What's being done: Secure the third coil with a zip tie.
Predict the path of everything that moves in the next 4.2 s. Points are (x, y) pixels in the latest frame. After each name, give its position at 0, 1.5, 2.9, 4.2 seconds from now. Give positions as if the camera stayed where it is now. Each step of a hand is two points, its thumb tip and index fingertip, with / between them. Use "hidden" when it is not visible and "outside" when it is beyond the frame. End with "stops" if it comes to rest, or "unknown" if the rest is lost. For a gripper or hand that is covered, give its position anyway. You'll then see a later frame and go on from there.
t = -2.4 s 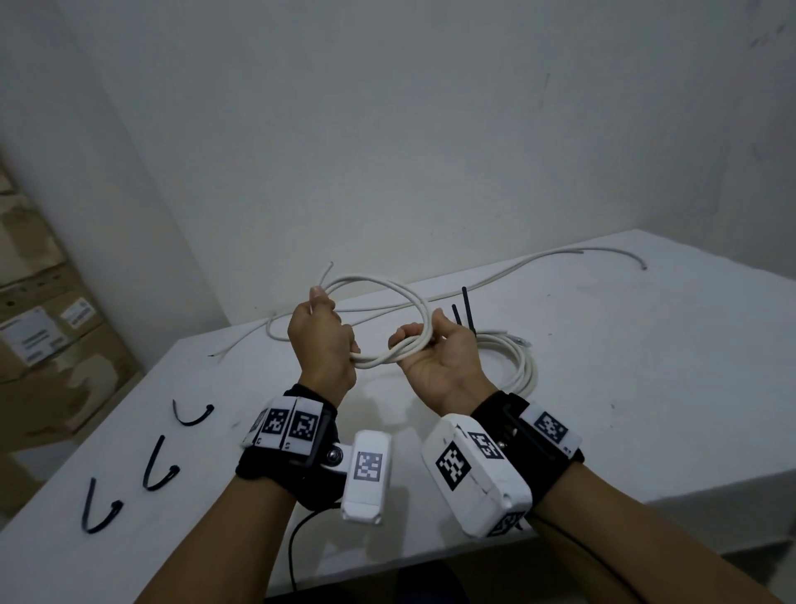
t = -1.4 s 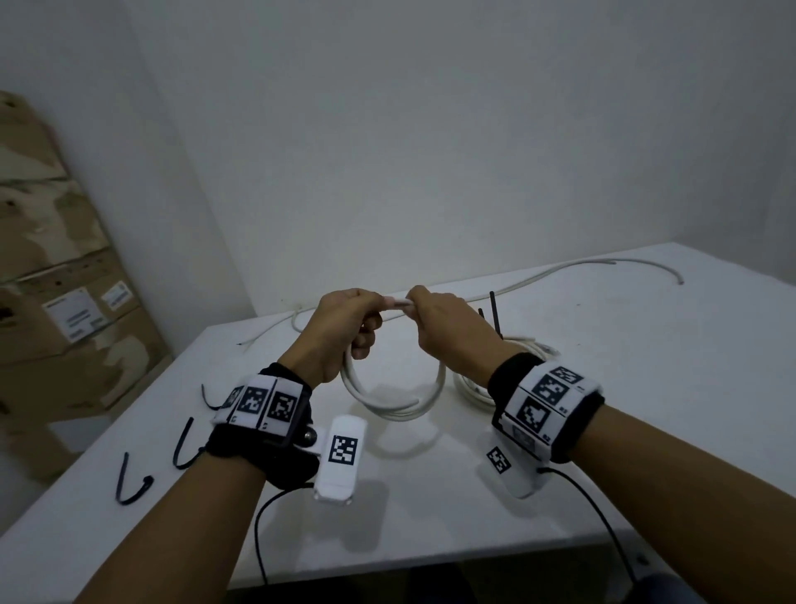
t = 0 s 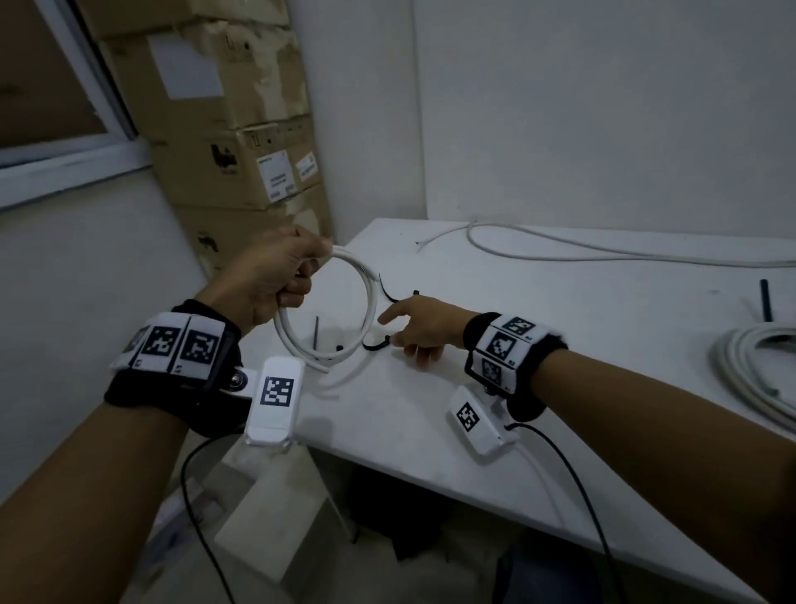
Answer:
white cable coil: (327, 309) outside outside outside
black zip tie: (377, 346) outside outside outside
left hand: (327, 247)/(316, 251) outside outside outside
right hand: (393, 338)/(381, 322) outside outside outside

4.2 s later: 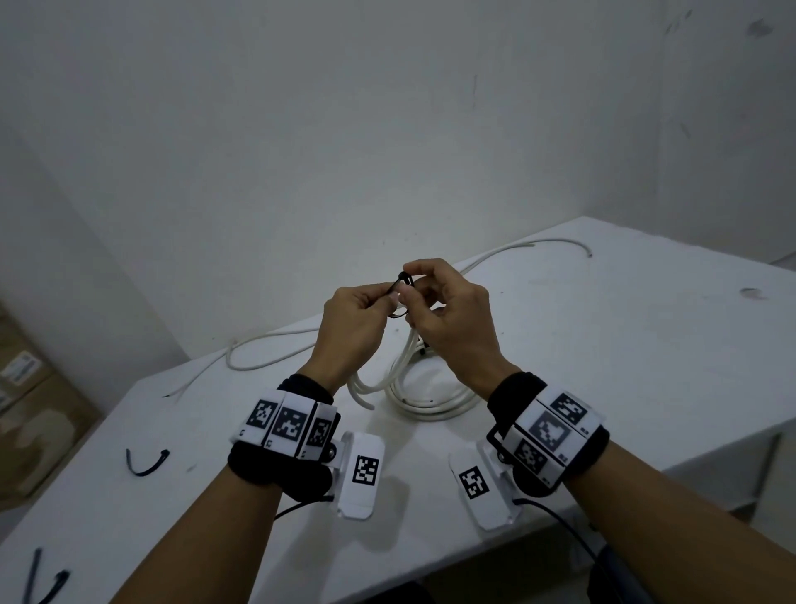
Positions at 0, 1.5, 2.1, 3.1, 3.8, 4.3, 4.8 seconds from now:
white cable coil: (383, 359) (412, 384) (422, 385) (415, 378) (421, 382) (426, 394) (417, 374)
black zip tie: (402, 286) (411, 286) (418, 289) (382, 276) (403, 282) (410, 281) (388, 283)
left hand: (392, 287)/(408, 282) (411, 308)/(397, 320) (417, 315)/(418, 325) (399, 308)/(400, 308) (402, 315)/(397, 310) (415, 327)/(391, 329) (398, 310)/(406, 316)
right hand: (404, 285)/(405, 270) (401, 246)/(407, 253) (408, 241)/(415, 245) (401, 302)/(404, 304) (387, 296)/(391, 297) (398, 287)/(412, 299) (397, 300)/(405, 312)

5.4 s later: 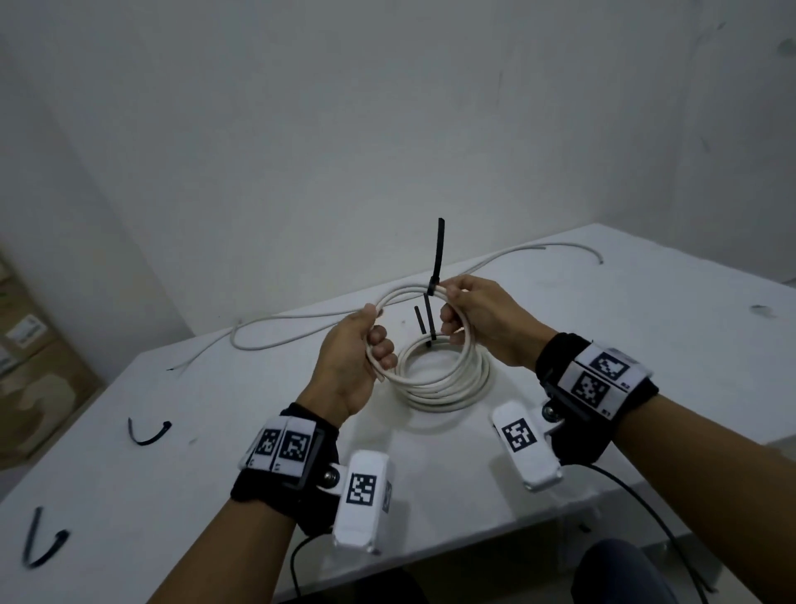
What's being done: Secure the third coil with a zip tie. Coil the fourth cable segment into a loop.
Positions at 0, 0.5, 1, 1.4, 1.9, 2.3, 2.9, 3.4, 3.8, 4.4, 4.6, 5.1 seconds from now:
white cable coil: (420, 334) (429, 340) (441, 360) stops
black zip tie: (438, 258) (446, 272) (448, 302) stops
white cable with stripped end: (404, 296) (404, 296) (404, 296) (404, 296) (404, 296) (404, 296) (416, 291) (397, 200) (364, 126) (364, 82) (365, 149) (338, 262)
left hand: (373, 308)/(379, 317) (390, 343)/(386, 322) (401, 367)/(397, 341) (411, 335)/(384, 313) (392, 306)/(385, 293) (395, 295)/(388, 294) (396, 296)/(401, 297) (373, 199)/(363, 216) (322, 112)/(319, 140) (351, 185)/(365, 206) (374, 228)/(390, 233) (339, 300)/(347, 306)
right hand: (445, 285)/(434, 292) (457, 323)/(458, 312) (475, 343)/(466, 345) (465, 335)/(478, 322) (476, 299)/(476, 298) (449, 279)/(445, 277) (438, 282)/(442, 282) (436, 197)/(433, 199) (497, 201)/(509, 205) (461, 134)/(463, 147) (422, 166)/(424, 184) (424, 275)/(432, 300)

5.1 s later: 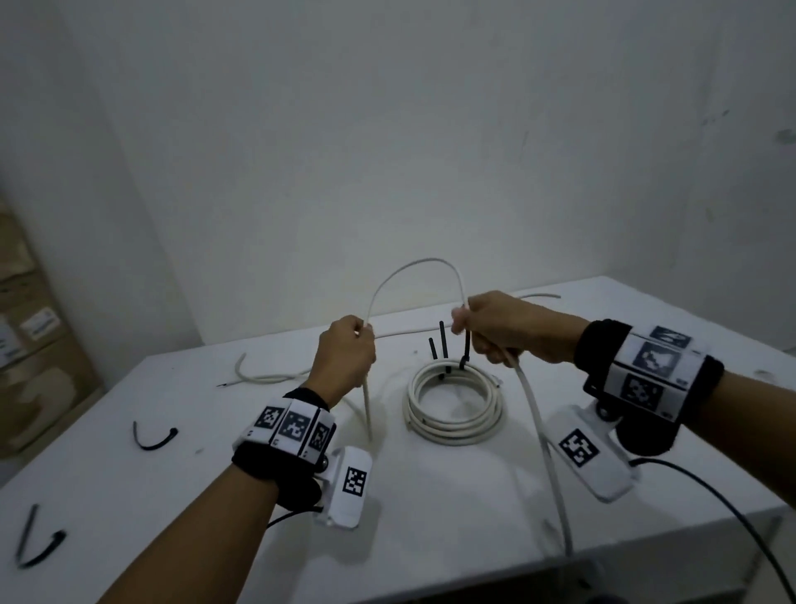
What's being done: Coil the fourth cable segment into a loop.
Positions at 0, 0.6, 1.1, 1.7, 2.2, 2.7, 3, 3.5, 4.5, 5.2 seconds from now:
white cable with stripped end: (379, 289) (339, 328) (392, 292) (359, 277) (394, 314) (386, 325) (389, 329) (397, 332) (396, 327) (360, 302)
left hand: (367, 324)/(373, 331) (312, 346)/(307, 341) (386, 300)/(381, 316) (354, 283)/(354, 297) (340, 274)/(352, 285) (358, 287)/(375, 305) (362, 297)/(377, 302) (371, 298)/(375, 288) (370, 290)/(384, 304) (340, 247)/(355, 255)
right hand: (454, 309)/(458, 333) (522, 341)/(547, 360) (470, 303)/(484, 318) (460, 349)/(465, 360) (417, 353)/(411, 349) (387, 365)/(380, 358) (392, 364)/(386, 355) (385, 361)/(376, 357) (382, 350)/(367, 352) (327, 390)/(308, 430)

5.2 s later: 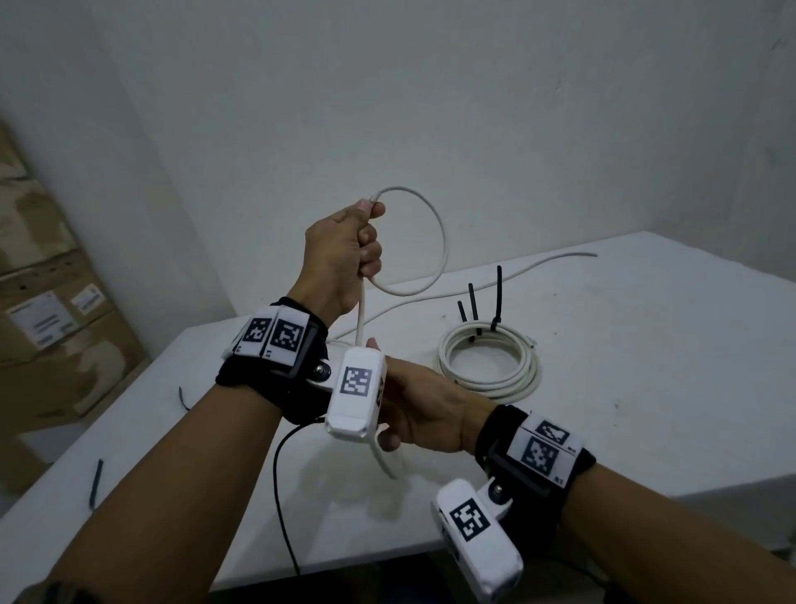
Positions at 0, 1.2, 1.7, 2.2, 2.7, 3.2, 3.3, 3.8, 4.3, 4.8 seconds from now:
white cable with stripped end: (392, 255) (380, 321) (403, 323) (427, 304) (432, 302) (426, 286) (418, 264) (385, 243) (330, 279) (349, 293)
left hand: (366, 204)/(382, 212) (352, 278)/(369, 289) (381, 278)/(396, 297) (392, 261)/(407, 261) (395, 262)/(387, 276) (387, 233)/(406, 246) (373, 219)/(396, 229) (325, 209)/(354, 219) (260, 247)/(285, 255) (285, 262)/(307, 267)
right hand: (360, 350)/(344, 389) (424, 274)/(419, 275) (442, 292)/(425, 277) (470, 273)/(445, 258) (454, 248)/(453, 255) (452, 248)/(443, 244) (447, 248)/(444, 231) (416, 319)/(399, 350) (396, 323)/(398, 299) (431, 291)/(428, 298)

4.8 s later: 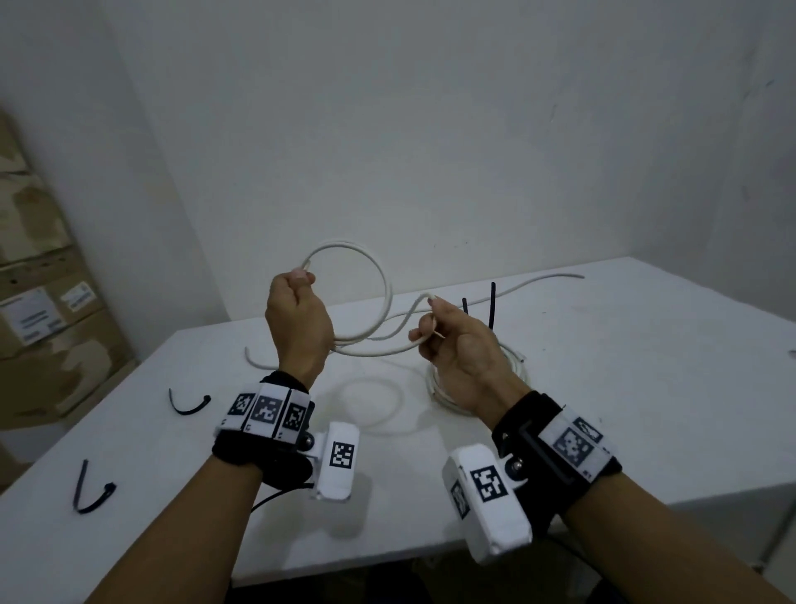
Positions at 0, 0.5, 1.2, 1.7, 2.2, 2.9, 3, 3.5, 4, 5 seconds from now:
white cable with stripped end: (352, 301) (398, 320) (412, 330) (424, 346) (427, 353) (425, 352) (424, 352) (434, 351) (423, 365) (432, 364)
left hand: (292, 268)/(312, 274) (351, 289)/(367, 300) (380, 297)/(387, 309) (403, 304)/(403, 318) (418, 308)/(409, 288) (410, 308)/(393, 319) (407, 311)/(391, 323) (407, 320)/(402, 330) (397, 318)/(404, 334) (402, 359)/(416, 350)
right hand: (431, 303)/(428, 309) (444, 277)/(435, 276) (451, 285)/(440, 287) (444, 294)/(434, 310) (443, 299)/(421, 298) (434, 296)/(418, 293) (423, 298)/(412, 301) (428, 294)/(434, 304) (404, 314)/(413, 317) (418, 304)/(423, 307)

